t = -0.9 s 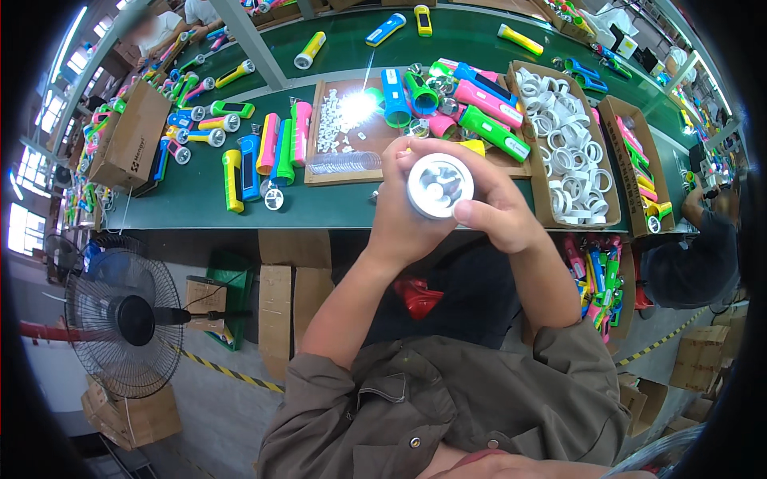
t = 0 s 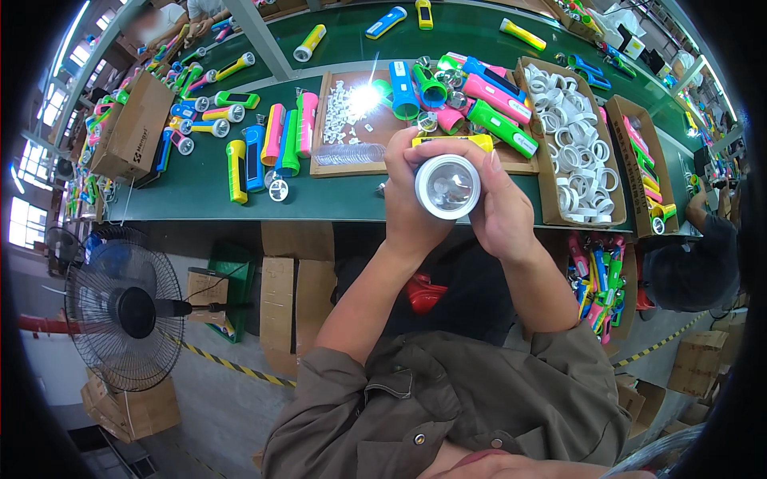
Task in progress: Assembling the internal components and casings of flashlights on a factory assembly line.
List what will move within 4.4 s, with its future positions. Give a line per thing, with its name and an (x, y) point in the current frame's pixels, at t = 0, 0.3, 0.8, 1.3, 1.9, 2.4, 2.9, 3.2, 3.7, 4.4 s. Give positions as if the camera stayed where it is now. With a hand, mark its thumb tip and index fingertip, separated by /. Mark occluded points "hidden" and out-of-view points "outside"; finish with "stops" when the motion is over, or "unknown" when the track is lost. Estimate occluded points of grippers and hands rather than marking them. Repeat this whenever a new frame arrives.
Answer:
blue and green flashlight with white lens ring: (443, 188) (443, 186) (438, 185) (439, 182) (434, 186) (453, 259) (412, 221) (329, 243) (341, 44) (381, 19)
blue and green flashlight casing with dangling reflector: (403, 89) (403, 89) (403, 89) (403, 89) (403, 89) (403, 89) (403, 89) (403, 89) (403, 89) (391, 99)
left hand: (466, 178)/(414, 130) (466, 179)/(411, 126) (467, 180)/(416, 133) (469, 181)/(418, 133) (463, 184)/(410, 127) (461, 287)/(466, 233) (411, 241)/(395, 213) (337, 261)/(312, 243) (335, 63)/(328, 39) (377, 112)/(394, 77)
right hand: (496, 147)/(422, 150) (468, 161)/(422, 151) (440, 186)/(423, 152) (436, 179)/(419, 148) (427, 226)/(414, 148) (463, 261)/(471, 256) (408, 193)/(408, 200) (324, 247)/(317, 225) (369, 222)/(370, 212) (385, 243)/(382, 236)

